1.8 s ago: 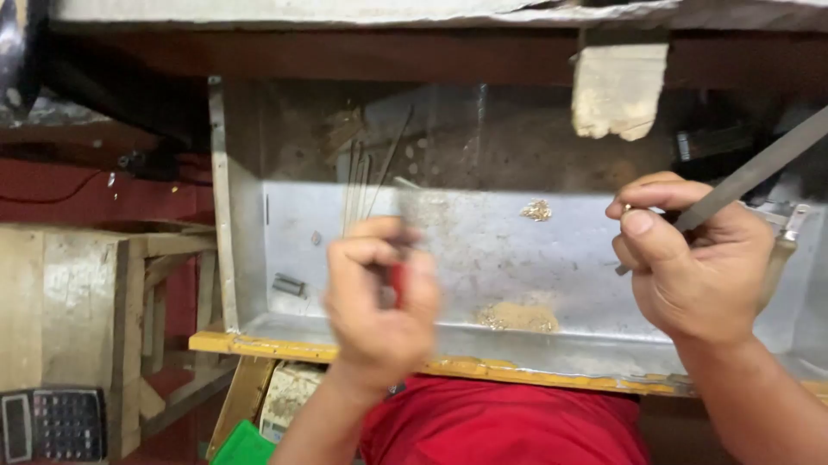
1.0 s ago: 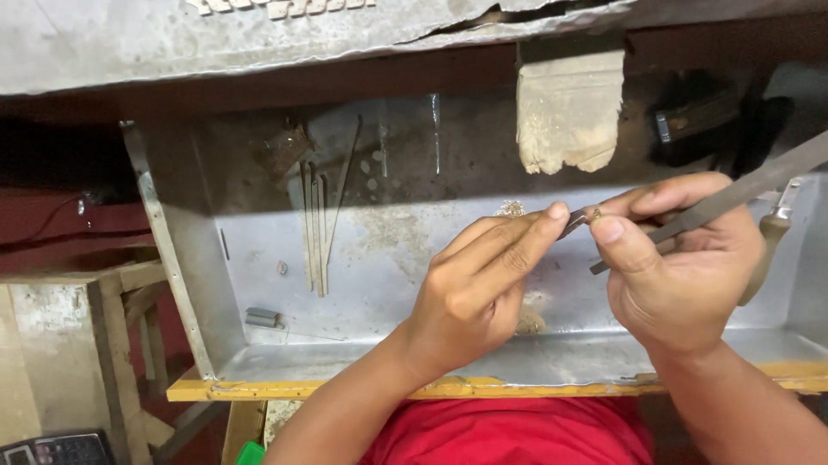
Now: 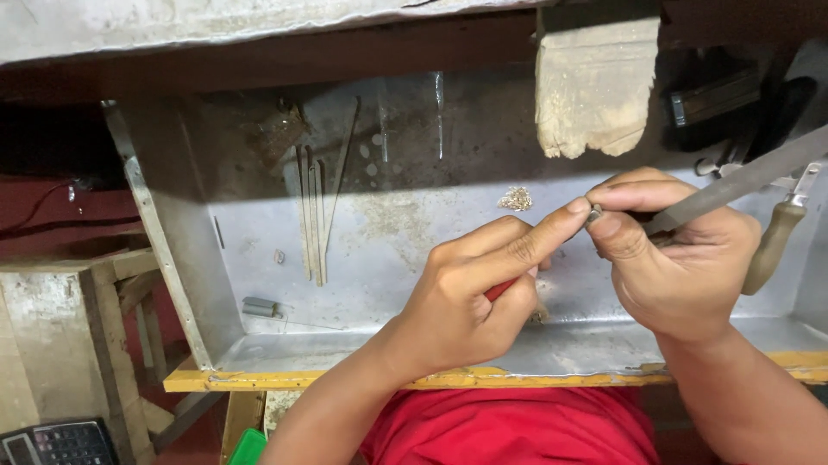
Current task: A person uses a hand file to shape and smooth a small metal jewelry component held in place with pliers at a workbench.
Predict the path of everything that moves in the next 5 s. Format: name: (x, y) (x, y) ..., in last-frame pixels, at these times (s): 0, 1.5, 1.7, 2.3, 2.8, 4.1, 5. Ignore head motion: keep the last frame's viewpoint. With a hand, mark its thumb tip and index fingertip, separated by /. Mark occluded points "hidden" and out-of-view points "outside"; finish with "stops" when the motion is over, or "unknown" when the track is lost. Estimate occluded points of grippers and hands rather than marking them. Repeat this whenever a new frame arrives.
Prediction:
long steel hand file: (737, 185) (534, 117) (591, 210) (606, 102) (528, 116) (529, 136) (596, 207)
red-handled pliers: (530, 261) (498, 196) (503, 191) (493, 186) (493, 190) (488, 185) (498, 184)
small metal jewelry piece: (595, 211) (562, 162) (570, 163) (561, 155) hidden (549, 174) (565, 169)
left hand: (515, 264)/(575, 212) (509, 190)/(549, 166) (513, 191)/(551, 168) (507, 181)/(545, 162) (503, 194)/(548, 166) (517, 174)/(547, 174) (500, 176)/(552, 168)
right hand: (595, 218)/(600, 200) (616, 198)/(607, 165) (634, 297)/(627, 262) (661, 202)/(655, 152) (610, 194)/(604, 160) (615, 209)/(601, 182) (646, 292)/(644, 253)

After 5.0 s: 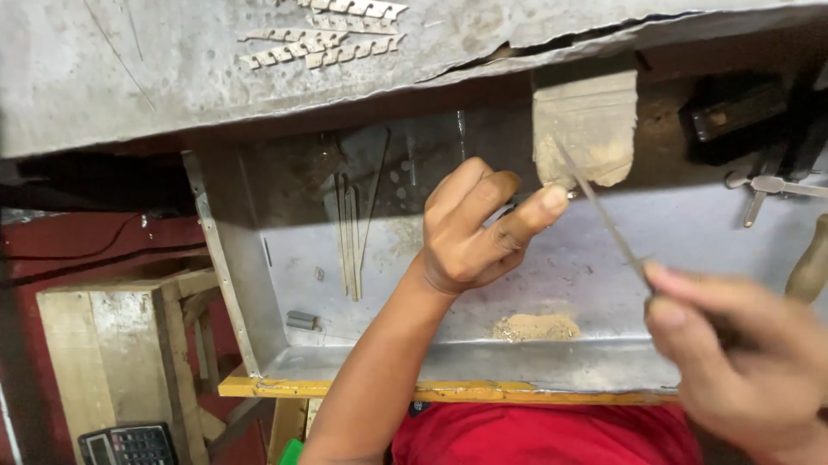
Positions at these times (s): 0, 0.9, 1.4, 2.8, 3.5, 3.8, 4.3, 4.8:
long steel hand file: (611, 226) (780, 109) (785, 131) (639, 248) (648, 232) (655, 167) (655, 237) (650, 249)
red-handled pliers: (511, 209) (555, 287) (558, 279) (504, 223) (499, 227) (503, 236) (509, 235) (494, 238)
small metal jewelry piece: (572, 195) (643, 245) (638, 241) (582, 190) (574, 196) (577, 197) (583, 198) hidden
left hand: (514, 202)/(559, 195) (584, 294)/(601, 251) (543, 266)/(606, 243) (546, 186)/(560, 196) (492, 207)/(546, 188) (473, 226)/(550, 182) (471, 229)/(558, 178) (503, 213)/(546, 173)
right hand: (663, 307)/(660, 269) (653, 245)/(642, 224) (649, 237)/(659, 223) (689, 336)/(679, 289) (692, 319)/(692, 277) (713, 287)/(710, 235) (704, 337)/(697, 283) (703, 351)/(701, 294)

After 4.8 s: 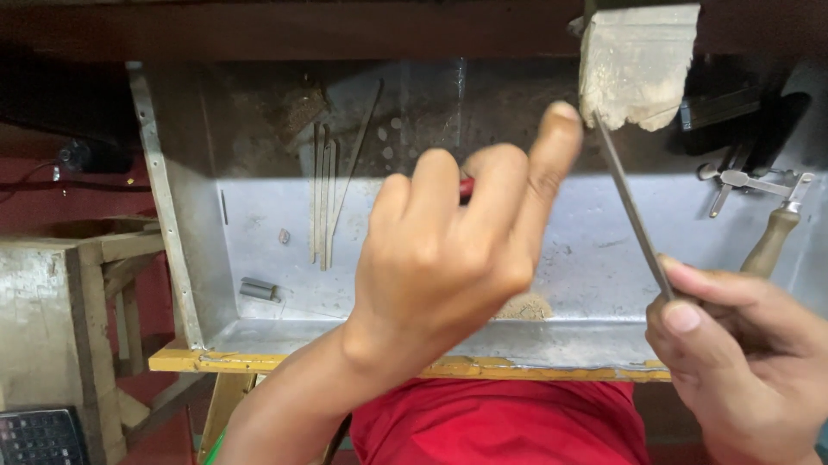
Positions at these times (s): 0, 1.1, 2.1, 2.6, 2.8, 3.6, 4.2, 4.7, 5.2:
long steel hand file: (634, 217) (799, 174) (779, 143) (802, 147) (800, 156) (809, 107) (650, 175) (645, 161) (638, 138)
red-handled pliers: (498, 176) (578, 243) (559, 235) (581, 230) (584, 231) (558, 182) (560, 166) stops
small metal jewelry piece: hidden (650, 212) (656, 167) (654, 191) (648, 199) (655, 127) (654, 128) hidden hidden
left hand: (513, 145)/(566, 103) (544, 236)/(628, 203) (545, 233)/(604, 195) (548, 224)/(612, 192) (559, 221)/(614, 196) (580, 167)/(636, 129) (594, 146)/(640, 115) (592, 141)/(637, 116) (600, 132)/(641, 111)
right hand: (677, 317)/(679, 262) (655, 215)/(668, 209) (662, 160)/(676, 162) (662, 188)/(669, 186) (654, 194)/(658, 195) (731, 224)/(762, 151) (680, 256)/(692, 228) (687, 253)/(688, 218) (682, 237)/(685, 199)

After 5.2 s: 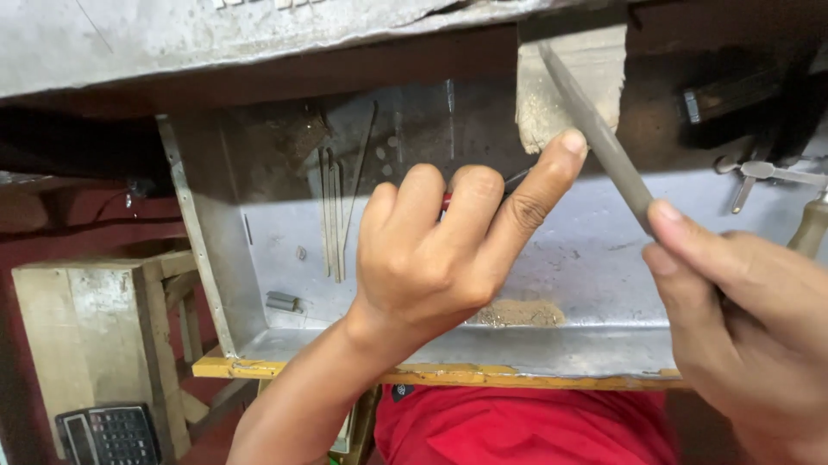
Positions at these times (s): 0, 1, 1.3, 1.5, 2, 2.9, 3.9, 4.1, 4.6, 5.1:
long steel hand file: (608, 149) (613, 162) (631, 201) (604, 147) (615, 170) (610, 163) outside (822, 187) (801, 149) (804, 156)
red-handled pliers: (505, 189) (503, 192) (503, 194) (503, 190) (501, 195) (502, 194) (521, 260) (526, 264) (517, 261) (518, 268)
left hand: (552, 152)/(571, 137) (542, 156)/(570, 141) (548, 153)/(572, 141) (539, 159)/(569, 137) (518, 164)/(567, 139) (524, 168)/(567, 138) (547, 264)/(572, 217) (553, 270)/(580, 223) (539, 269)/(563, 221) (541, 269)/(568, 230)
right hand: (661, 246)/(659, 208) (663, 263)/(664, 233) (684, 294)/(674, 270) (657, 244)/(657, 209) (670, 274)/(664, 240) (659, 272)/(648, 215) (619, 247)/(640, 192) (622, 227)/(637, 216) (596, 245)/(615, 210) (599, 243)/(612, 225)

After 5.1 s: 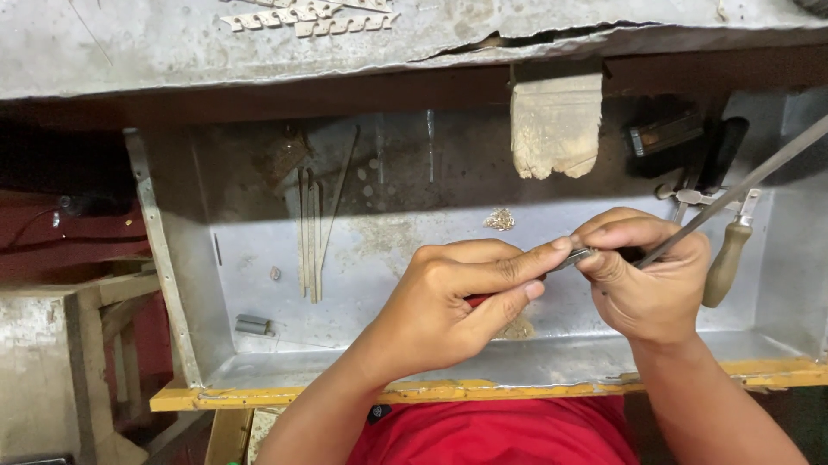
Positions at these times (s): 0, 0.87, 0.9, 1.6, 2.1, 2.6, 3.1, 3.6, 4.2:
long steel hand file: (743, 187) (686, 137) (644, 131) (616, 183) (573, 169) (604, 233) (599, 243) (623, 140) (609, 124)
red-handled pliers: (517, 284) (516, 268) (514, 264) (500, 226) (498, 222) (495, 222) stops
small metal jewelry piece: (589, 251) (580, 220) (578, 212) (580, 178) stops
left hand: (538, 285)/(563, 249) (534, 274)/(564, 216) (535, 270)/(565, 209) (477, 222)/(564, 185) (490, 217)/(561, 184) (499, 214)/(561, 184) (503, 203)/(562, 186) (496, 198)/(561, 180) (482, 200)/(559, 180)
right hand: (580, 260)/(589, 245) (610, 255)/(627, 186) (634, 250)/(642, 182) (628, 282)/(628, 234) (625, 249)/(629, 217) (643, 312)/(644, 275) (636, 337)/(627, 290) (676, 250)/(675, 202) (640, 209)/(638, 159)

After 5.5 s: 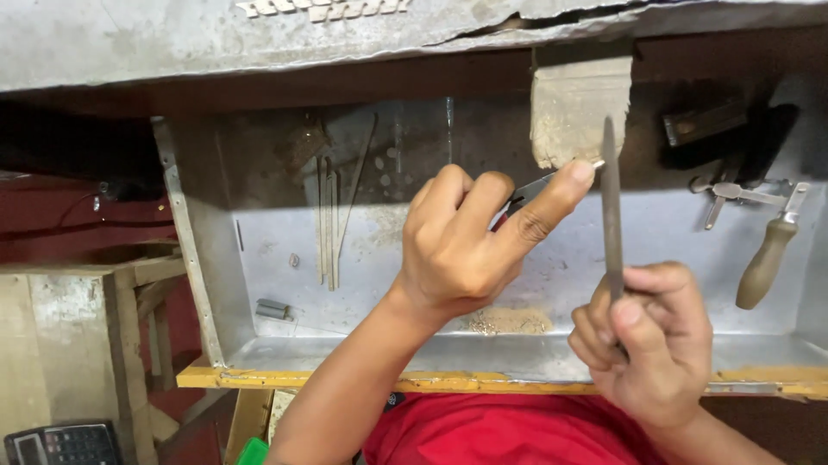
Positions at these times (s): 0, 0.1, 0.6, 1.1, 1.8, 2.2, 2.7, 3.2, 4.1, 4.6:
long steel hand file: (612, 220) (607, 232) (616, 165) (567, 126) (625, 147) (642, 159) (618, 173) (644, 199) stops
red-handled pliers: (511, 207) (512, 204) (506, 201) (504, 198) (500, 218) (512, 250) (497, 241) (488, 233) (521, 226) (521, 224)
small metal jewelry piece: (599, 164) (599, 164) (597, 162) (596, 168) (595, 177) (593, 204) (591, 233) (574, 219) (584, 212) (582, 209)
left hand: (532, 191)/(581, 173) (537, 190)/(582, 172) (540, 179)/(579, 170) (543, 175)/(577, 172) (539, 191)/(580, 179) (539, 244)/(599, 258) (504, 217)/(576, 235) (508, 214)/(562, 220) (530, 224)/(587, 215) (515, 224)/(581, 210)
right hand: (626, 312)/(628, 279) (628, 319)/(624, 286) (658, 285)/(658, 244) (629, 209)/(641, 188) (665, 226)/(666, 200) (688, 194)/(686, 181) (634, 275)/(615, 270) (310, 396)/(298, 371) (591, 206)/(575, 203) (574, 214)/(562, 203)

